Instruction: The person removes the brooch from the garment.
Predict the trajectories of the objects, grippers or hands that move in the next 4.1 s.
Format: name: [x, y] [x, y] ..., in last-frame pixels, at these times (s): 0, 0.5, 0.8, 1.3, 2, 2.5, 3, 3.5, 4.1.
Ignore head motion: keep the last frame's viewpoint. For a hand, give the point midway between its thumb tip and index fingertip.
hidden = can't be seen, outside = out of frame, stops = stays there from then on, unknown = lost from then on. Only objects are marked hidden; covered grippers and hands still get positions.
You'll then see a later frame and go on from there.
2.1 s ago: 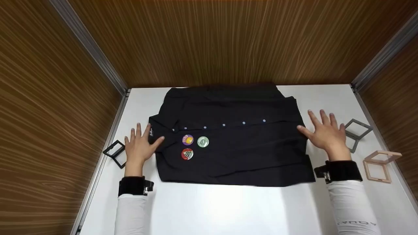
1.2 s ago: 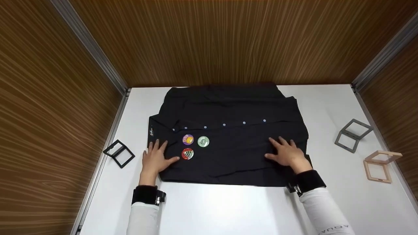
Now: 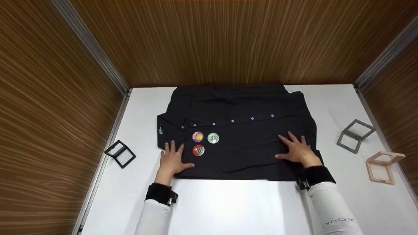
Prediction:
black button-up shirt: [240, 132] [247, 130] [250, 131] stops
red round brooch with white back: [199, 150] [205, 148] [208, 148] [209, 149] [209, 149] [210, 149] [211, 148] [208, 145] [207, 144]
green and white round brooch: [214, 138] [220, 136] [223, 137] stops

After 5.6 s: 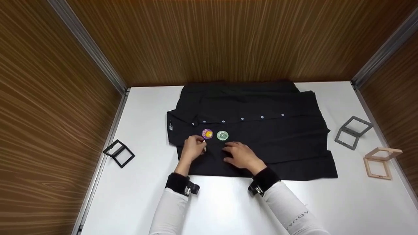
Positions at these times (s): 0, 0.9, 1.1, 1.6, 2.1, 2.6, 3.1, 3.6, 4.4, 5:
left hand: [208, 140] [205, 141] [204, 142] [203, 143] [203, 143] [203, 144] [203, 144] [203, 144] [203, 144] [201, 148]
right hand: [227, 153] [213, 147] [211, 149] stops

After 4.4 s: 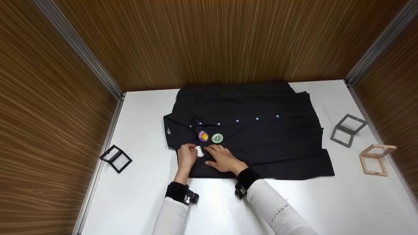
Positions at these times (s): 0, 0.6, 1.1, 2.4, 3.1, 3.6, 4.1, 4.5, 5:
red round brooch with white back: [199, 151] [199, 156] [192, 156] [205, 150] [212, 148] [213, 149] stops
left hand: [200, 147] [198, 151] [192, 152] [205, 145] [212, 143] [212, 144] stops
right hand: [208, 153] [209, 154] [210, 155] [216, 148] [220, 146] stops

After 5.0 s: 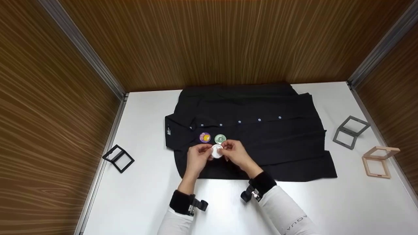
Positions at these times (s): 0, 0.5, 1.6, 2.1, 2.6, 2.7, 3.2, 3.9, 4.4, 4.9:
red round brooch with white back: [217, 151] [217, 151] [216, 150] [217, 149] [217, 149] [217, 150] [217, 150] [199, 151] [178, 152] [151, 156]
left hand: [216, 146] [216, 147] [214, 143] [216, 146] [217, 147] [217, 147] [216, 148] [198, 149] [176, 151] [150, 155]
right hand: [223, 149] [223, 149] [223, 147] [224, 148] [225, 150] [225, 150] [225, 148] [227, 147] [233, 150] [224, 151]

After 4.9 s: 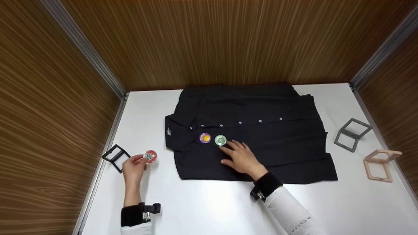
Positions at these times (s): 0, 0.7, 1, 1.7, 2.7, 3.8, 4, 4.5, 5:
red round brooch with white back: [150, 157] [125, 163] [119, 165] [121, 161] [122, 160] [130, 153] [131, 151] stops
black hinged display case: [117, 157] [117, 157] [117, 157] [117, 157] [117, 157] [128, 152] [130, 151] stops
left hand: [149, 156] [124, 163] [119, 164] [120, 161] [120, 163] [125, 142] [127, 142] [132, 149] [135, 153]
right hand: [224, 152] [207, 153] [205, 153] [203, 155] stops

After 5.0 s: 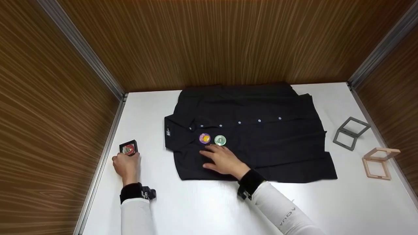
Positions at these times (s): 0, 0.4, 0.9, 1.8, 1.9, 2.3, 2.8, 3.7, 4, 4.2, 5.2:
left hand: [135, 154] [137, 154] [137, 147] [199, 148] [200, 148] [199, 154] [196, 156] [196, 153] [208, 145] [214, 143] [219, 142]
right hand: [205, 157] [207, 157] [214, 154] [222, 150] [224, 149] [227, 148] [228, 153] [226, 151] [227, 145] [227, 144] [224, 141]

